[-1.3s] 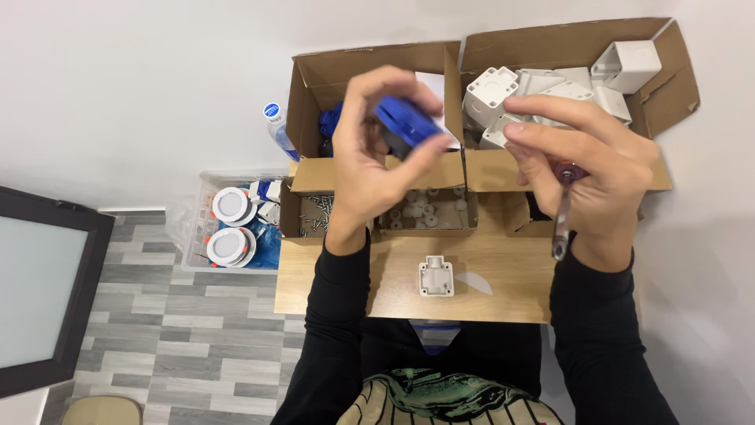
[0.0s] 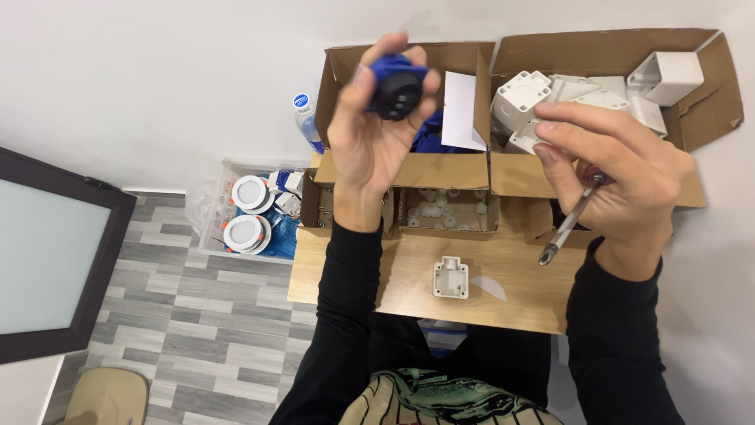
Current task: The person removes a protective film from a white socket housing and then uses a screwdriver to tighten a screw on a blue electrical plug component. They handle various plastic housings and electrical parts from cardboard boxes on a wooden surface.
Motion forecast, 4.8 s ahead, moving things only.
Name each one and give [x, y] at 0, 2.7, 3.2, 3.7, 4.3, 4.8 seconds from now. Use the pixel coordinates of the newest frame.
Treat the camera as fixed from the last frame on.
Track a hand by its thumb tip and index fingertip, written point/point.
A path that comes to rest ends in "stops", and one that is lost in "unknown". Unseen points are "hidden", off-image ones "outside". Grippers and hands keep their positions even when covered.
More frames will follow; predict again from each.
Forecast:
orange-handled screwdriver: [578, 213] [603, 218] [539, 252] [562, 276] [565, 277] [555, 267]
right hand: [538, 136]/[543, 128] [559, 168]/[562, 148] [526, 247]/[513, 240] [534, 265]/[524, 260] [540, 262]/[532, 257] [476, 318]/[486, 296]

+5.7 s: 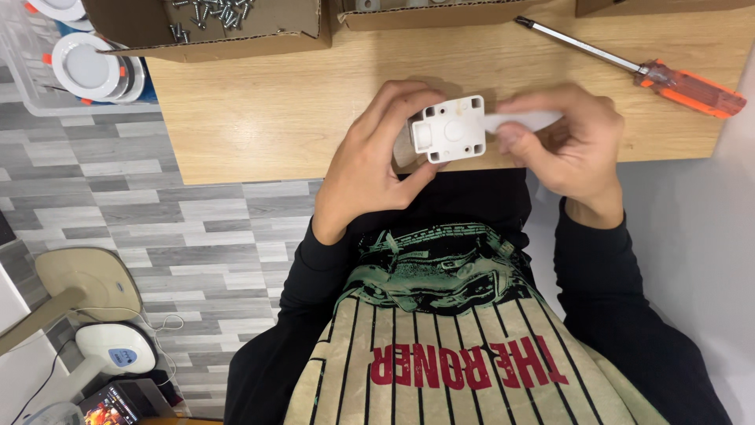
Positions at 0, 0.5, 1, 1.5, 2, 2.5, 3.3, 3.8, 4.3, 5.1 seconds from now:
white socket housing: [449, 130] [457, 129] [468, 124] stops
curved white plastic piece: [523, 122] [511, 134] [509, 128] [508, 131] [509, 127] [507, 130] stops
left hand: [441, 154]/[441, 98] [494, 175]/[455, 88] [487, 150]/[475, 85] [488, 151]/[474, 85] [480, 149]/[470, 88] stops
right hand: [499, 128]/[509, 104] [482, 145]/[485, 128] [483, 144]/[480, 125] [482, 142]/[476, 128] [479, 140]/[475, 123] [476, 142]/[473, 124] stops

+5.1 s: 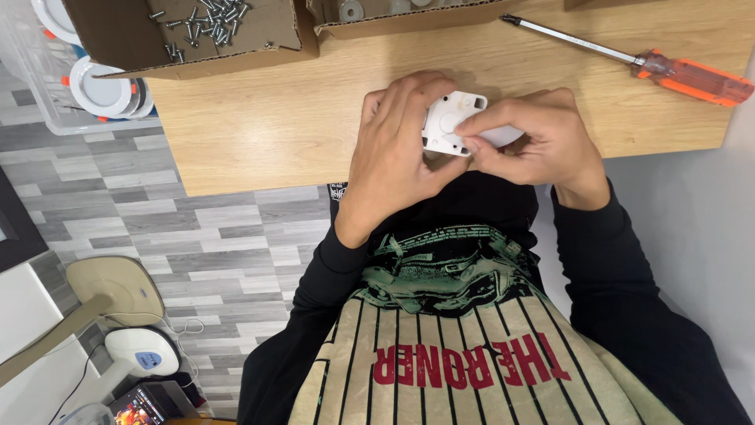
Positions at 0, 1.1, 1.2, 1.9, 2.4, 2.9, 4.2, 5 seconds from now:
curved white plastic piece: [495, 135] [495, 137] [494, 139] [494, 132] [494, 137] [495, 135] [541, 111] [495, 102]
left hand: [470, 147]/[453, 89] [472, 148]/[452, 87] [472, 147]/[452, 87] [471, 145]/[452, 87] [472, 146]/[452, 88] [473, 146]/[453, 87] [476, 155]/[423, 95] [455, 158]/[447, 79]
right hand: [461, 141]/[462, 129] [461, 141]/[462, 130] [461, 142]/[461, 131] [462, 135]/[461, 124] [461, 139]/[460, 130] [463, 138]/[462, 129] [525, 113]/[525, 95] [460, 118]/[463, 93]

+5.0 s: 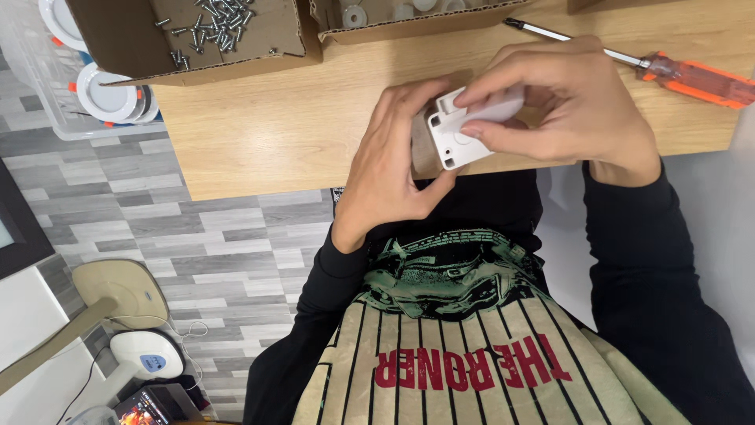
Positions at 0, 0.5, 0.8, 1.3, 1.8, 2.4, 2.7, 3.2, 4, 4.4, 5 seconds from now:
curved white plastic piece: [494, 109] [481, 114] [479, 113] [479, 114] [480, 115] [479, 115] [479, 117] [481, 111] [481, 114] [493, 128] [494, 129]
right hand: [460, 125]/[462, 101] [458, 119]/[450, 118] [456, 115]/[448, 119] [455, 114]/[447, 119] [456, 115]/[448, 121] [456, 117]/[449, 121] [456, 118]/[452, 124] [458, 114]/[454, 118] [459, 118]/[456, 124] [468, 139]/[466, 145] [465, 140]/[467, 145]

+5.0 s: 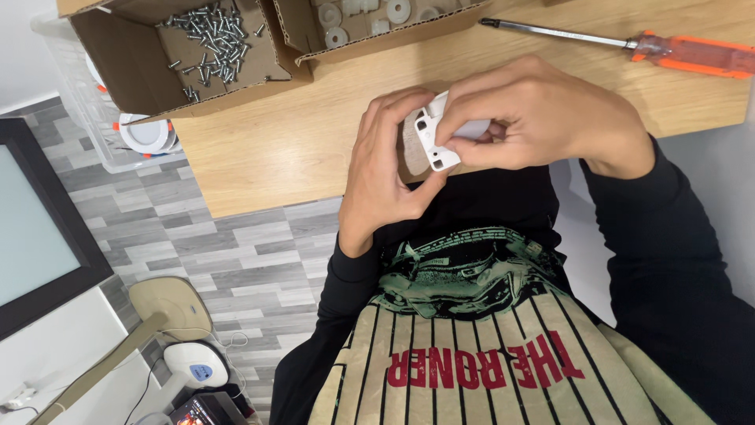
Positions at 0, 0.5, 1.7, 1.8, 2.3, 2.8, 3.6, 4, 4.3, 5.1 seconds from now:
curved white plastic piece: [468, 129] [468, 131] [470, 127] [469, 129] [469, 129] [470, 131] [462, 135] [460, 134] [461, 136] [514, 102]
right hand: [442, 142]/[444, 147] [444, 144]/[443, 146] [444, 140]/[442, 145] [443, 140]/[443, 146] [444, 139]/[443, 146] [443, 144]/[441, 147] [440, 146]/[438, 145] [440, 150]/[438, 150] [439, 143]/[437, 147] [474, 110]/[477, 96]

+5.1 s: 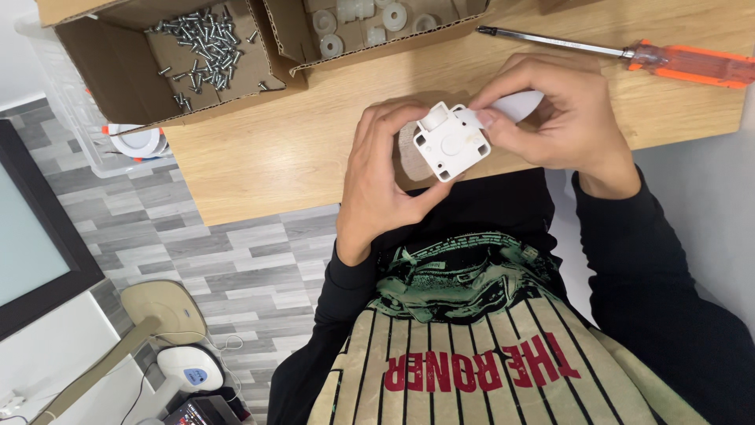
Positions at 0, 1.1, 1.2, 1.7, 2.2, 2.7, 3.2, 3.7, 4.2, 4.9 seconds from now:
white socket housing: [448, 143] [449, 144] [449, 144] [448, 143] [515, 320] [502, 223] outside hidden hidden hidden
curved white plastic piece: [512, 107] [513, 111] [511, 115] [529, 96] [518, 86] [505, 87] [485, 86] [505, 96] [474, 82] [477, 75]
left hand: [454, 172]/[425, 113] [455, 174]/[425, 115] [454, 173]/[425, 114] [453, 175]/[425, 114] [518, 359]/[510, 341] [479, 245]/[504, 228] outside outside [107, 77]/[86, 78] [238, 28]/[216, 10]
right hand: [471, 114]/[475, 101] [466, 121]/[470, 109] [467, 119]/[470, 108] [504, 91]/[508, 84] [501, 85]/[505, 67] [490, 90]/[492, 71] [472, 88]/[471, 79] [491, 98]/[491, 90] [475, 99]/[457, 91] [474, 83]/[465, 81]

